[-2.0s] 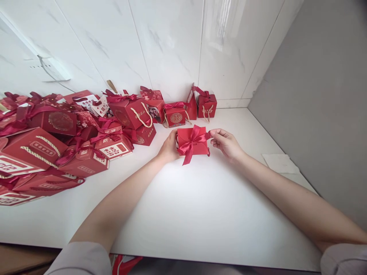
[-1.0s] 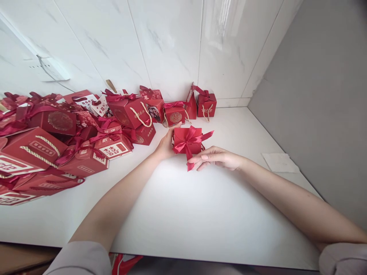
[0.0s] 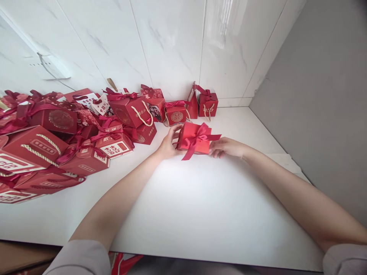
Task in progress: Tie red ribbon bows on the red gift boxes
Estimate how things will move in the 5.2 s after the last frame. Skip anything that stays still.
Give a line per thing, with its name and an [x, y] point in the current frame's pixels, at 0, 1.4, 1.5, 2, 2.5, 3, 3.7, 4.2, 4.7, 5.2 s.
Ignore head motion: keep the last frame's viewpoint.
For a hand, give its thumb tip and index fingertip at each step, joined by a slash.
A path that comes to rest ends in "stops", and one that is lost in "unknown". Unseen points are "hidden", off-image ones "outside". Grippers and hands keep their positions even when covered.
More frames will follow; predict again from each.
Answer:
red gift box with bow and red cord handles: [195, 139] [192, 136] [192, 136] [193, 138] [192, 138] [192, 138] [195, 137] [196, 137] [190, 136] [186, 136]
left hand: [189, 153]/[184, 127] [183, 143]/[183, 130] [183, 143]/[183, 130] [181, 141]/[182, 132] [181, 141]/[183, 133] [181, 141]/[182, 133] [185, 141]/[184, 140] [185, 139]/[182, 141] [182, 155]/[186, 135] [184, 150]/[178, 125]
right hand: [209, 149]/[208, 151] [207, 146]/[205, 129] [206, 146]/[205, 129] [206, 147]/[204, 130] [206, 148]/[204, 131] [207, 151]/[204, 131] [204, 144]/[205, 133] [206, 141]/[205, 134] [204, 151]/[203, 145] [209, 144]/[207, 142]

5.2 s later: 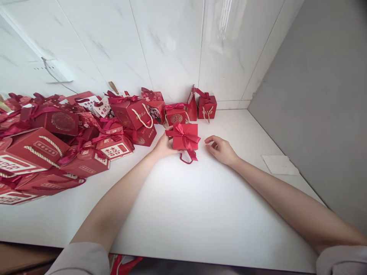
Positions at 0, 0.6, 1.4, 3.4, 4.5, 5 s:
red gift box with bow and red cord handles: [185, 137] [169, 126] [164, 136] [60, 140] outside outside
left hand: [183, 152]/[178, 127] [177, 140]/[163, 128] [171, 153]/[161, 137] [31, 170]/[62, 140] outside/[24, 160] outside/[18, 164]

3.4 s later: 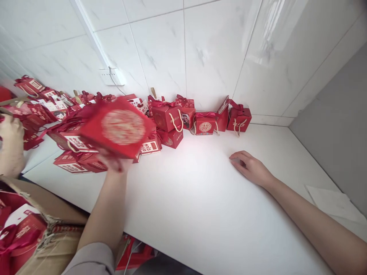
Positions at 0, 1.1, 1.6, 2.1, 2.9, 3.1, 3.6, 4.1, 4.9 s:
red gift box with bow and red cord handles: [118, 128] [26, 149] [33, 148] [30, 139] hidden hidden hidden hidden hidden
red gift box with ribbon and gold rope handles: [167, 117] [167, 117] [167, 117] [167, 117] [166, 115] [187, 133] [213, 174] [209, 180] [206, 181]
left hand: [101, 147]/[117, 129] [68, 145]/[89, 139] [66, 152]/[85, 141] [54, 147]/[73, 137] [174, 124]/[147, 101] [185, 153]/[165, 120] [197, 177]/[208, 152] [208, 176]/[211, 165] [205, 173]/[203, 174]
right hand: [233, 162]/[230, 160] [233, 163]/[231, 161] [233, 162]/[231, 160] [233, 162]/[230, 160] [233, 161]/[229, 159] [234, 160]/[230, 159] [234, 159]/[230, 158] [231, 175]/[231, 185] [210, 196]/[200, 181]

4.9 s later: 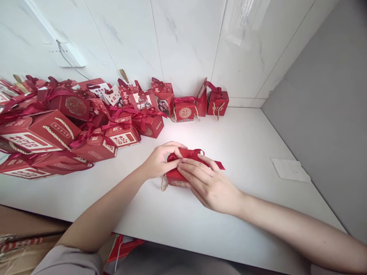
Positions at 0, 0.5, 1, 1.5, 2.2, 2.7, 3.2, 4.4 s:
red gift box with bow and red cord handles: hidden outside [50, 192] [147, 156] [195, 169] [192, 154] [189, 146] [181, 173]
red gift box with ribbon and gold rope handles: [182, 170] [183, 127] stops
left hand: [183, 161]/[181, 163] [69, 121]/[27, 108] [70, 172]/[6, 190] [117, 175]/[102, 159] [173, 153]/[181, 145] [184, 167]/[178, 140] [190, 165]/[173, 136] [166, 180]/[174, 150]
right hand: [188, 183]/[177, 171] [192, 176]/[187, 170] [191, 181]/[184, 174] [191, 176]/[185, 162] [221, 139]/[212, 143] [209, 148]/[200, 139] [198, 160]/[199, 137] [213, 139]/[208, 141]

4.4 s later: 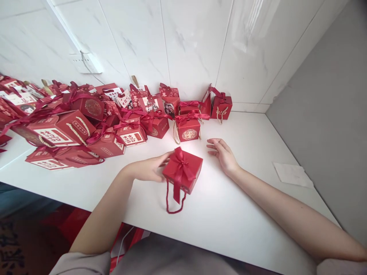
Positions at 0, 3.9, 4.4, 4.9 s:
red gift box with bow and red cord handles: [183, 170] [43, 211] stops
left hand: [169, 175]/[178, 149] [71, 212]/[62, 238] unknown
right hand: [215, 140]/[210, 142] [207, 154]/[206, 154] stops

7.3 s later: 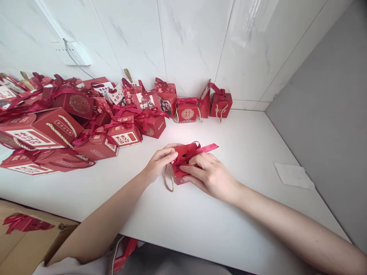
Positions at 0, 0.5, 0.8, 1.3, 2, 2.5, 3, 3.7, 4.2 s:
red gift box with ribbon and gold rope handles: [186, 163] [185, 164] [183, 165] [185, 166] [185, 166] [187, 166] [187, 166] [189, 170] [191, 173]
left hand: [178, 154]/[175, 164] [178, 152]/[179, 164] [182, 158]/[177, 164] [184, 162]/[178, 164] [177, 152]/[172, 161] [170, 153]/[174, 153] [127, 126]/[142, 147] [176, 167]/[165, 171] [177, 170]/[174, 179]
right hand: [186, 177]/[181, 171] [190, 176]/[186, 174] [191, 177]/[181, 169] [186, 207]/[175, 202] [237, 179]/[245, 156] [201, 158]/[196, 147] [204, 154]/[198, 151] [206, 154]/[202, 152] [209, 151]/[209, 156]

